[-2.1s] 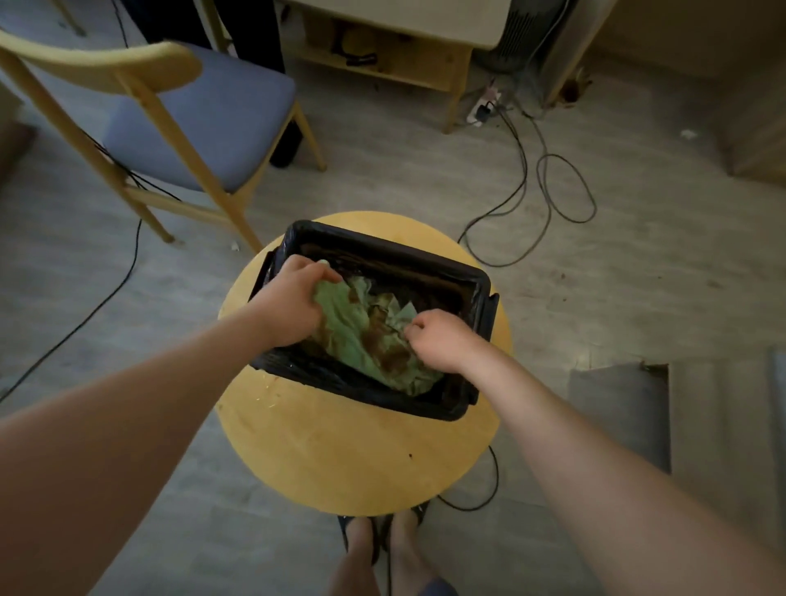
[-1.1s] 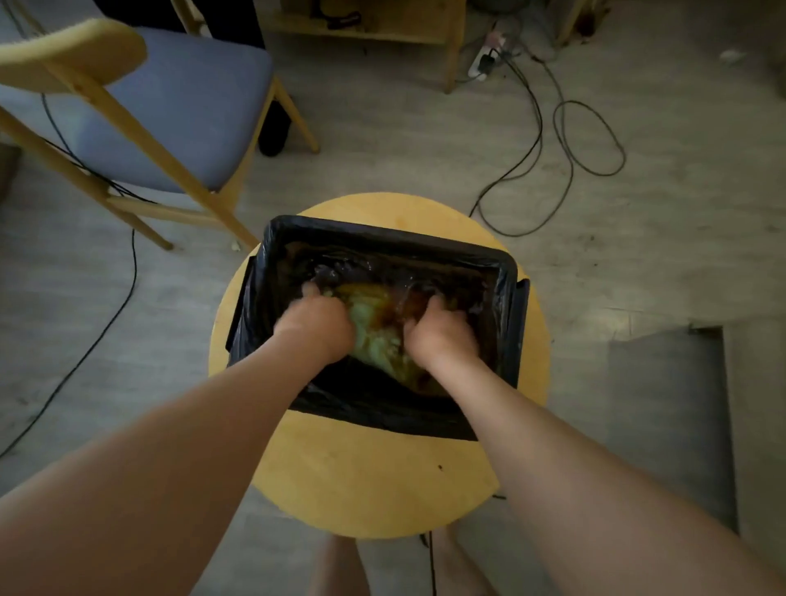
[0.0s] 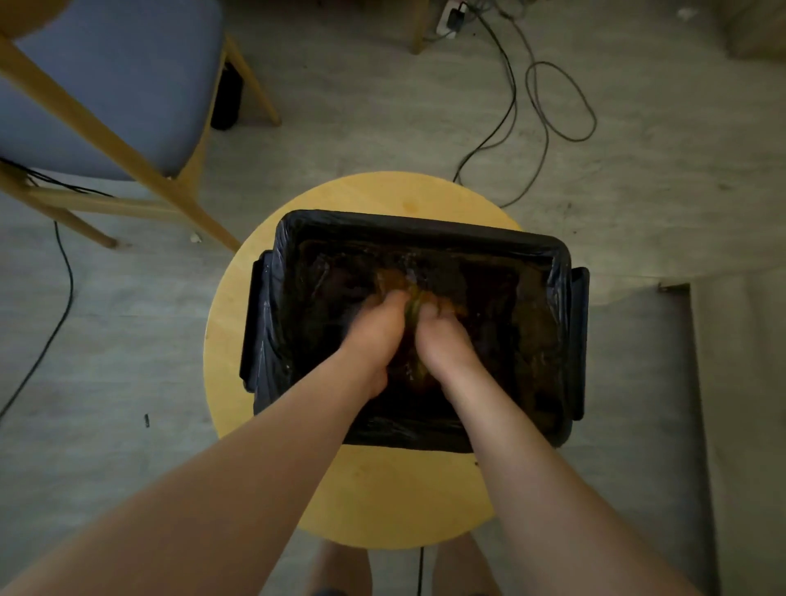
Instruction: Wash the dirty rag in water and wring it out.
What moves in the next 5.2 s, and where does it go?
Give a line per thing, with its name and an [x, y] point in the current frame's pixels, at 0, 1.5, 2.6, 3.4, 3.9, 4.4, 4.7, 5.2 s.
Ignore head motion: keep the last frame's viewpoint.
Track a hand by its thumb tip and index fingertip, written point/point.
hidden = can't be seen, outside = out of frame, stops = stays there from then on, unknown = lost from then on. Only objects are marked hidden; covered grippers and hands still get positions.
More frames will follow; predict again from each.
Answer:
green cloth rag: [411, 307] [402, 305] [398, 311] [385, 316] [402, 323] [410, 311] [422, 320] [403, 339]
left hand: [408, 291]/[412, 295] [384, 305]/[403, 320] [397, 313]/[415, 329] [383, 306]/[387, 321] [386, 292]/[394, 291] [398, 301]/[400, 313] [412, 310]/[428, 309] [398, 279]/[419, 304]
right hand: [430, 299]/[426, 302] [394, 297]/[385, 336] [400, 296]/[397, 336] [376, 311]/[372, 342] [452, 282]/[472, 283] [404, 299]/[386, 342] [468, 272]/[456, 298] [420, 287]/[403, 310]

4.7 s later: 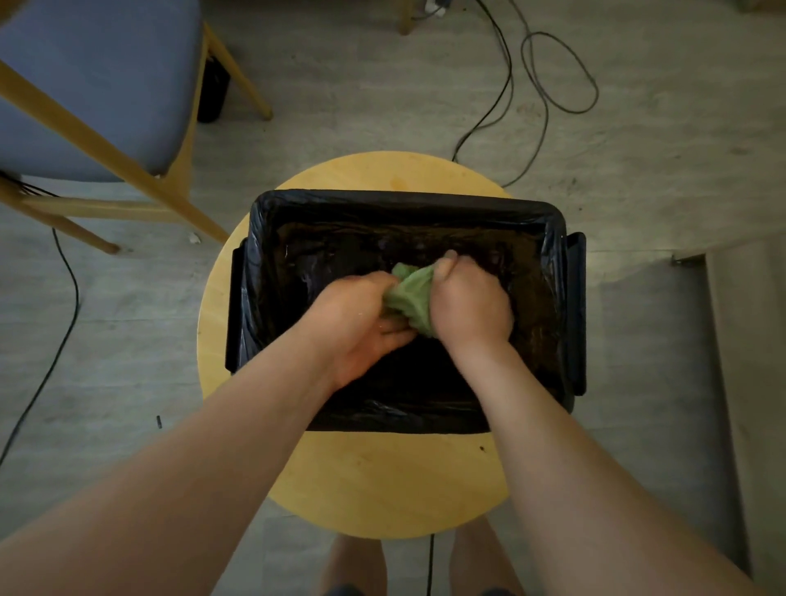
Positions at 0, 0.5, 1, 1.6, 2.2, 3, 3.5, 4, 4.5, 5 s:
green cloth rag: [413, 299] [390, 318] [414, 314] [438, 298] [446, 304] [427, 313] [419, 302] [411, 299] [418, 312] [436, 331]
left hand: [399, 287]/[417, 286] [383, 256]/[408, 282] [402, 256]/[433, 282] [433, 332]/[452, 296] [423, 328]/[422, 305] [415, 344]/[396, 340] [419, 338]/[432, 314] [422, 335]/[423, 309] [443, 349]/[460, 329] [442, 375]/[419, 358]
right hand: [458, 245]/[449, 274] [402, 260]/[388, 287] [436, 261]/[394, 281] [469, 250]/[437, 267] [477, 257]/[454, 282] [427, 323]/[437, 312] [429, 280]/[409, 298] [428, 260]/[408, 276] [430, 321]/[398, 253] [454, 321]/[446, 306]

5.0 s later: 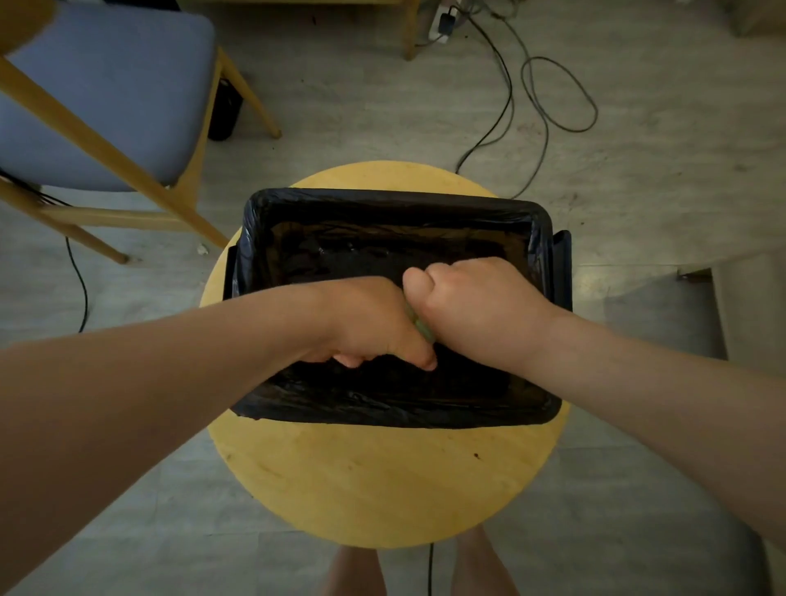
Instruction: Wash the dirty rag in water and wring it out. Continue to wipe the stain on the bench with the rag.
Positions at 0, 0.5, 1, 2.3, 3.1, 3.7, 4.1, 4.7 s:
green cloth rag: [422, 326] [421, 295] [426, 321] [424, 296] [565, 233] outside outside outside
left hand: [428, 368]/[406, 352] [429, 338]/[417, 322] [457, 362]/[441, 355] [436, 300]/[408, 302] [585, 290]/[549, 226] outside outside outside
right hand: [441, 317]/[433, 301] [433, 307]/[411, 254] [433, 317]/[445, 295] [437, 281]/[424, 270] [583, 282]/[568, 176] outside outside outside

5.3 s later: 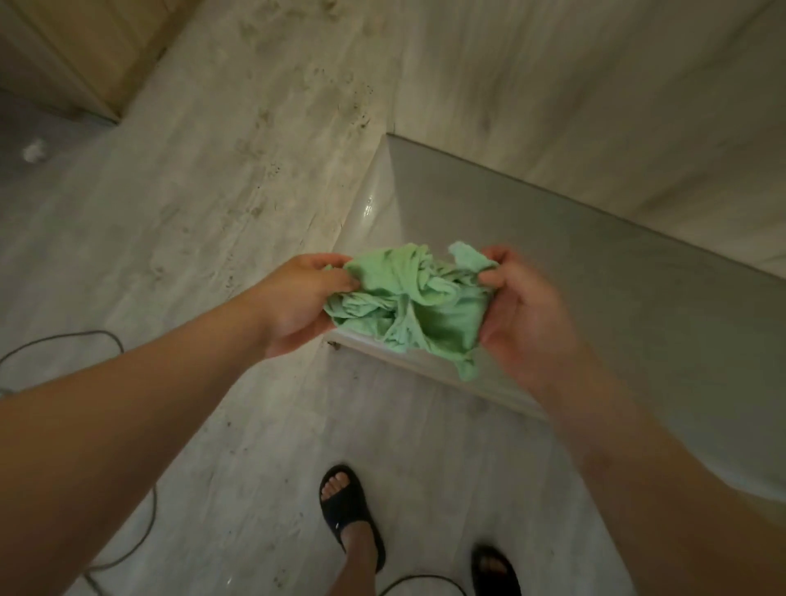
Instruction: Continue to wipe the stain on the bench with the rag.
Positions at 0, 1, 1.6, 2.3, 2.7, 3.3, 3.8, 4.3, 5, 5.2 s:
green cloth rag: [411, 304] [386, 285] [371, 272] [382, 281] [379, 294] [402, 200] [426, 168] [469, 184] [476, 199] [466, 222]
left hand: [359, 283]/[370, 278] [319, 231]/[331, 250] [296, 231]/[303, 217] [364, 312]/[367, 270] [359, 334]/[369, 291] [385, 214]/[390, 186] [414, 168]/[414, 148] [475, 193]/[476, 174] [464, 206]/[475, 181] [452, 238]/[461, 212]
right hand: [477, 280]/[476, 264] [454, 279]/[467, 267] [450, 298]/[466, 264] [371, 310]/[387, 275] [371, 324]/[388, 292] [396, 220]/[414, 193] [426, 179]/[432, 157] [490, 207]/[498, 188] [476, 220]/[484, 198] [460, 256]/[470, 233]

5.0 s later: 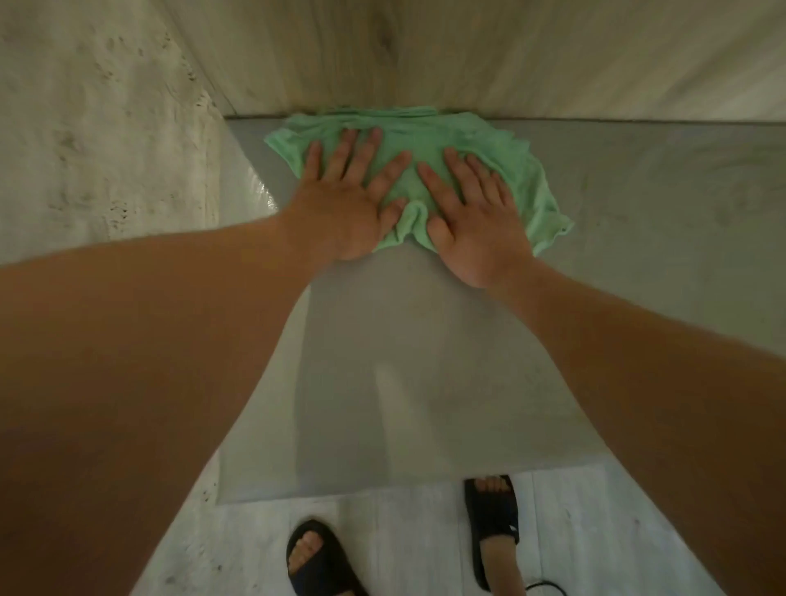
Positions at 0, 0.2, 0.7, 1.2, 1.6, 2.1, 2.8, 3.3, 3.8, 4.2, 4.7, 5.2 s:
green cloth rag: [418, 176] [418, 224] [407, 371] [361, 416] [329, 420] [533, 399] [520, 226] [589, 175] [631, 228] [618, 369] [602, 393] [689, 535]
left hand: [403, 196]/[404, 145] [405, 262]/[403, 208] [391, 445]/[393, 372] [317, 482]/[315, 422] [301, 510]/[288, 384] [507, 482]/[503, 359] [439, 295]/[406, 242] [537, 255]/[471, 190] [534, 261]/[467, 193] [553, 343]/[532, 297] [538, 469]/[578, 436] [675, 516]/[630, 520]
right hand: [432, 214]/[428, 168] [430, 285]/[428, 236] [422, 445]/[420, 385] [364, 481]/[375, 388] [310, 495]/[321, 398] [549, 446]/[564, 377] [463, 223]/[479, 173] [561, 176]/[568, 129] [576, 245]/[592, 199] [560, 401]/[582, 348] [588, 465]/[623, 448] [731, 566]/[732, 551]

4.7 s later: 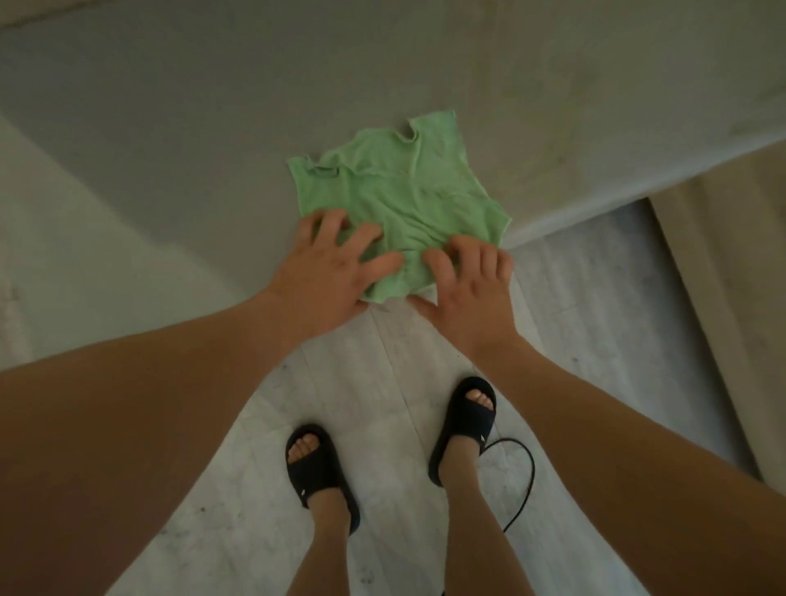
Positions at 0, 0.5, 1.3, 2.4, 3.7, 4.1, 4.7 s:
green cloth rag: [399, 209] [457, 292] [459, 196] [501, 60] outside outside [364, 1]
left hand: [365, 301]/[386, 256] [436, 276]/[414, 300] [369, 155]/[357, 138] [390, 70]/[331, 7] [402, 128]/[332, 26] [403, 124]/[329, 17] [261, 84]/[249, 95]
right hand: [416, 284]/[437, 256] [499, 305]/[493, 290] [399, 228]/[410, 173] [432, 50]/outside outside outside [292, 38]/outside

